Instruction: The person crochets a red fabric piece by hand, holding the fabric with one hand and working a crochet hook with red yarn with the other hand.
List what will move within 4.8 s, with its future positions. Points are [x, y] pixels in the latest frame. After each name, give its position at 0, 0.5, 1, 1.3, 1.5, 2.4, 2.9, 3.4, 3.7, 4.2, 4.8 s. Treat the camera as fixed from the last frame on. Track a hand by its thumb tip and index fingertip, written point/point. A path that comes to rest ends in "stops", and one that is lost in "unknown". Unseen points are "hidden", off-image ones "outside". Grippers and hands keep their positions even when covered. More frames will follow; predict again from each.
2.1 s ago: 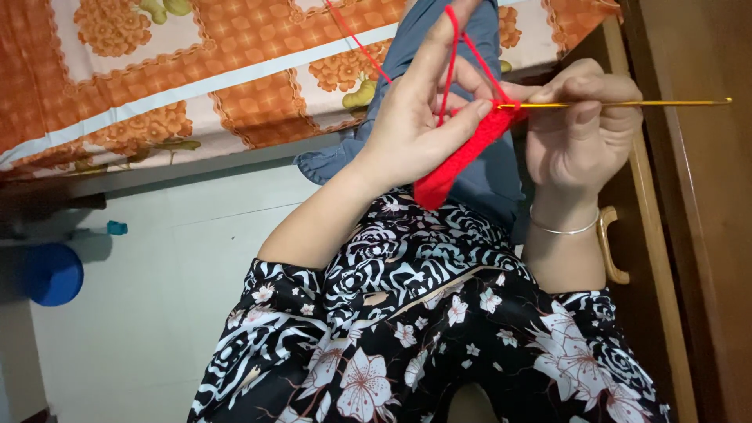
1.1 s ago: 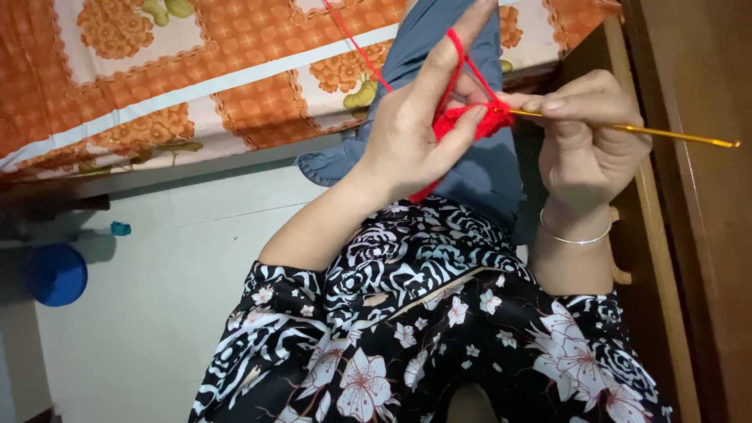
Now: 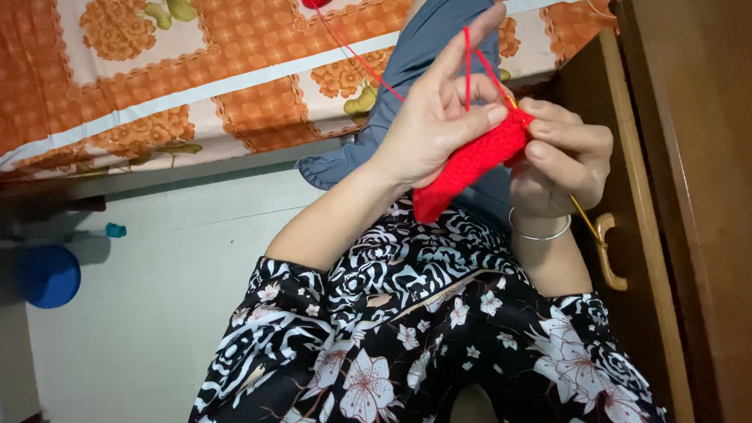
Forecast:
gold crochet hook: [555, 172] [594, 176] [601, 145] [587, 131] [588, 132] [566, 159] [548, 111] [576, 143] [599, 154] [605, 148] [612, 125]
red crocheted fabric piece: [470, 162] [466, 160] [469, 154] [474, 133] [475, 135] [484, 138] [477, 158] [458, 129] [447, 154] [431, 158] [446, 148]
left hand: [505, 121]/[492, 12] [488, 115]/[488, 13] [493, 113]/[492, 21] [498, 114]/[498, 32] [498, 123]/[501, 47] [493, 122]/[498, 76] [498, 124]/[506, 97] [503, 123]/[478, 17] [491, 133]/[491, 19] [472, 146]/[515, 37] [484, 132]/[521, 28]
right hand: [533, 157]/[532, 153] [562, 156]/[560, 141] [579, 129]/[572, 124] [569, 128]/[569, 110] [572, 129]/[569, 109] [528, 117]/[538, 118] [551, 105]/[560, 85] [532, 128]/[546, 120] [548, 142]/[553, 129] [542, 143]/[545, 142] [558, 130]/[554, 124]

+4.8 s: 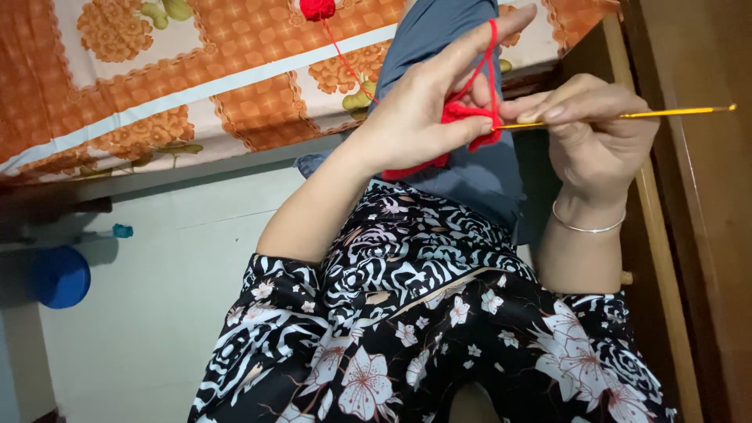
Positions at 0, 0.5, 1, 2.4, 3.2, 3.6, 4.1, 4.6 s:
gold crochet hook: [613, 118] [592, 140] [555, 150] [565, 126] [533, 123] [539, 108] [531, 88] [540, 108]
red crocheted fabric piece: [444, 146] [457, 131] [465, 123] [450, 156] [441, 158] [438, 157] [434, 142] [439, 153]
left hand: [483, 128]/[517, 20] [499, 145]/[517, 43] [501, 149]/[501, 13] [463, 138]/[477, 21] [455, 136]/[480, 32] [464, 124]/[463, 33] [450, 103]/[427, 20] [455, 115]/[446, 26]
right hand: [558, 124]/[554, 118] [527, 155]/[526, 147] [505, 112]/[509, 110] [532, 123]/[533, 115] [494, 126]/[489, 114] [489, 119]/[486, 112] [481, 123]/[486, 113] [490, 122]/[499, 85]

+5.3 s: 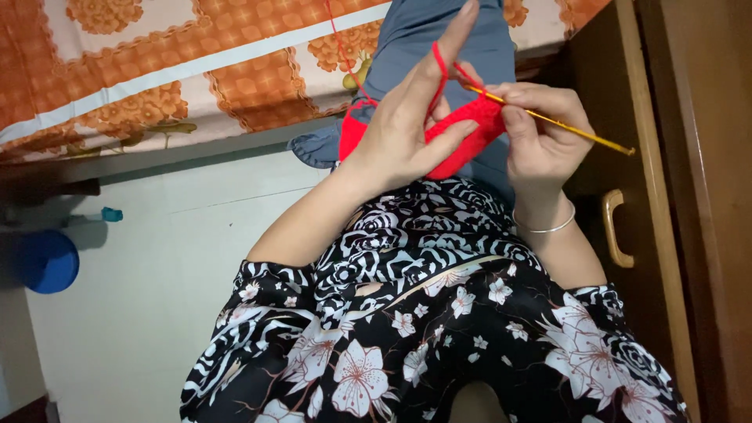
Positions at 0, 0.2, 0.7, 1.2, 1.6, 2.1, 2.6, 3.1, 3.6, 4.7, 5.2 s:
gold crochet hook: [549, 120] [548, 126] [544, 88] [566, 128] [576, 140] [583, 116] [574, 103] [555, 110] [539, 115] [545, 129] [548, 128]
red crocheted fabric piece: [447, 141] [447, 137] [453, 132] [442, 152] [441, 158] [441, 165] [448, 162] [445, 167] [438, 168] [430, 180] [432, 178]
left hand: [474, 125]/[467, 30] [488, 124]/[474, 61] [479, 109]/[416, 19] [479, 121]/[446, 14] [477, 120]/[456, 13] [478, 135]/[482, 24] [477, 146]/[484, 43] [474, 153]/[494, 61] [460, 174]/[454, 62] [444, 156]/[471, 82] [460, 155]/[477, 81]
right hand: [506, 108]/[517, 101] [512, 97]/[511, 82] [538, 85]/[529, 65] [519, 119]/[517, 108] [516, 125]/[517, 120] [527, 121]/[522, 117] [514, 114]/[509, 109] [494, 122]/[490, 117] [489, 128]/[484, 124] [485, 138]/[486, 137] [491, 137]/[484, 138]

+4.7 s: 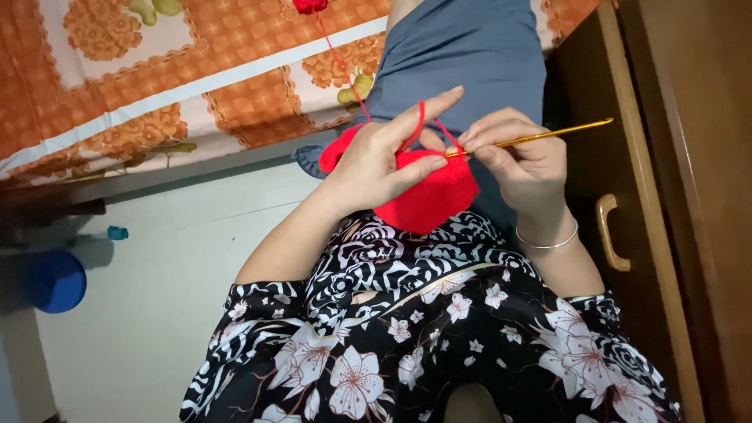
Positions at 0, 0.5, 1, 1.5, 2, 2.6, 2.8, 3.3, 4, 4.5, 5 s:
left hand: [433, 167]/[454, 98] [448, 166]/[460, 96] stops

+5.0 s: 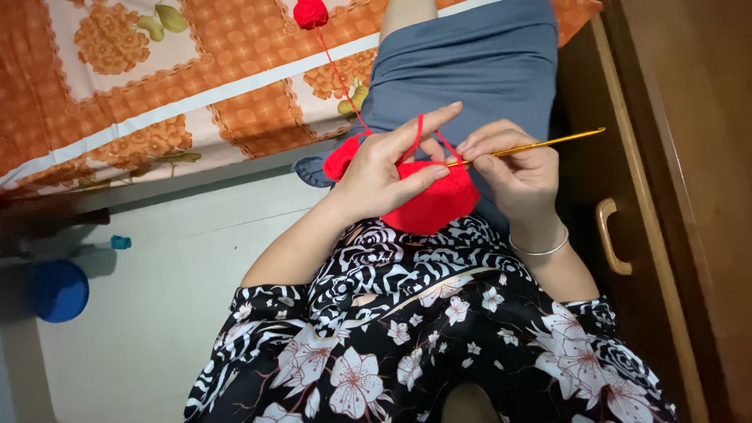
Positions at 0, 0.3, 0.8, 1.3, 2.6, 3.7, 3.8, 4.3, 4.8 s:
gold crochet hook: [525, 147] [525, 146] [527, 148] [527, 149] [522, 157] [519, 162] [519, 162] [519, 153] [531, 142]
left hand: [448, 174]/[457, 109] [447, 174]/[457, 111] [451, 174]/[459, 110] [449, 173]/[459, 111] [450, 162]/[461, 103] [450, 164]/[460, 108] [449, 164]/[459, 109] [458, 163]/[471, 91] [453, 186]/[453, 100]
right hand: [474, 158]/[468, 157] [473, 160]/[469, 160] [475, 160]/[471, 159] [473, 159]/[470, 160] [466, 161]/[463, 157] [463, 162]/[459, 158] [462, 163]/[458, 158] [470, 156]/[470, 152] [481, 148]/[483, 149]

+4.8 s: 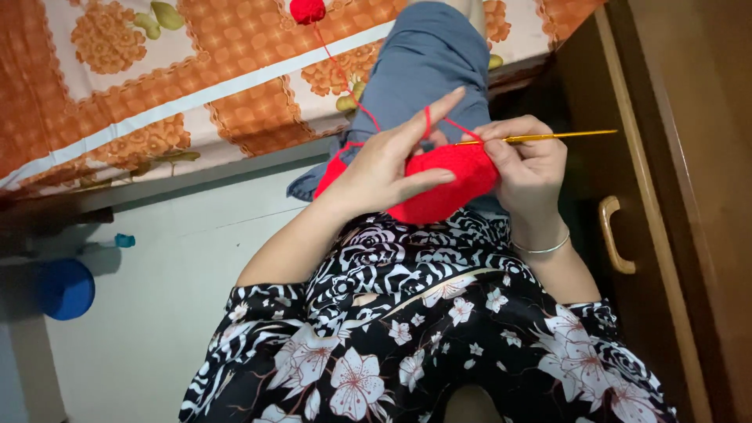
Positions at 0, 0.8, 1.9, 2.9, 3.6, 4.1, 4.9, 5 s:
gold crochet hook: [535, 137] [537, 128] [538, 129] [532, 136] [529, 139] [523, 134] [526, 123] [526, 123]
red crocheted fabric piece: [432, 186] [423, 182] [425, 185] [431, 184] [433, 181] [429, 188] [416, 187] [418, 186]
left hand: [455, 183]/[456, 94] [425, 164]/[460, 92] [436, 164]/[450, 71] [443, 168]/[441, 54] [445, 170]/[439, 63] [441, 174]/[455, 69] [432, 167]/[452, 82] [431, 163]/[456, 83]
right hand: [483, 143]/[486, 145] [501, 135]/[492, 130] [489, 137]/[490, 134] [490, 140]/[484, 134] [490, 140]/[490, 133] [481, 146]/[482, 140] [488, 141]/[484, 139] [491, 142]/[485, 139]

